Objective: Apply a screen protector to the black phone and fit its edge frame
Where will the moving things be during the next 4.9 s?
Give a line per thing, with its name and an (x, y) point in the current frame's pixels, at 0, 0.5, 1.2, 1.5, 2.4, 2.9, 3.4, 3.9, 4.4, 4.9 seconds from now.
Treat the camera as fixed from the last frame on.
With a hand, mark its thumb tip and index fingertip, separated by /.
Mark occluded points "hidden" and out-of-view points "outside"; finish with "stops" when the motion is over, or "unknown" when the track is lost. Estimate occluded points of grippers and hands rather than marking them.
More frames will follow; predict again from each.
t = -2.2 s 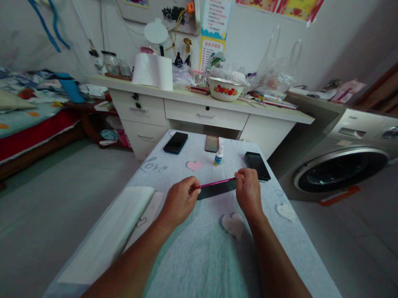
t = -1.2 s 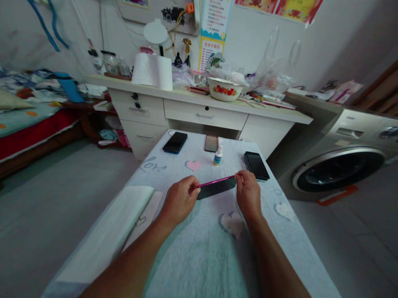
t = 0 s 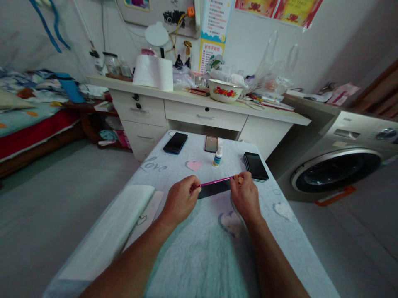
right hand: (234, 179)/(236, 177) (238, 176)/(237, 177) (239, 175)/(235, 176) (241, 175)/(235, 175) (212, 188)/(205, 184) (211, 190)/(203, 187) (209, 190)/(201, 189) (209, 188)/(206, 190) (212, 187)/(207, 187) (213, 187)/(208, 187)

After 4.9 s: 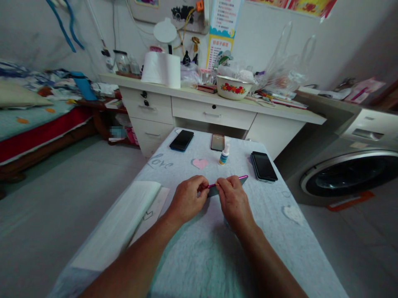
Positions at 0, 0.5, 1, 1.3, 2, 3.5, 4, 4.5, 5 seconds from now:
right hand: (220, 186)/(215, 186) (222, 183)/(220, 180) (231, 181)/(229, 183) (235, 179)/(234, 181) (240, 179)/(241, 183) (220, 185)/(219, 178) (219, 185)/(216, 188) (221, 184)/(217, 186) (217, 186)/(212, 188)

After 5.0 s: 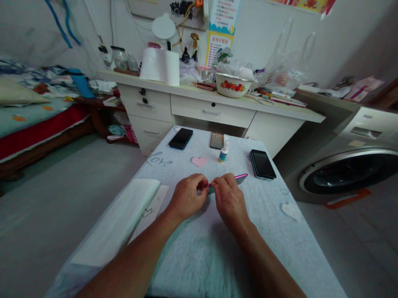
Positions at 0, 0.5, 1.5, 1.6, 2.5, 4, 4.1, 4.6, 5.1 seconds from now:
right hand: (216, 183)/(211, 186) (240, 174)/(236, 175) (220, 182)/(214, 184) (213, 184)/(208, 186) (216, 183)/(211, 185) (230, 176)/(225, 177) (237, 174)/(232, 175) (241, 174)/(237, 174) (216, 179)/(210, 181)

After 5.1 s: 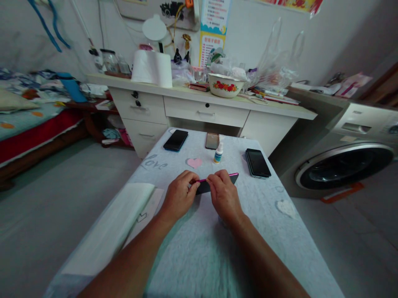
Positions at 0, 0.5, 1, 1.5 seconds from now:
right hand: (210, 181)/(205, 182) (222, 177)/(216, 178) (231, 175)/(226, 176) (204, 184)/(198, 185)

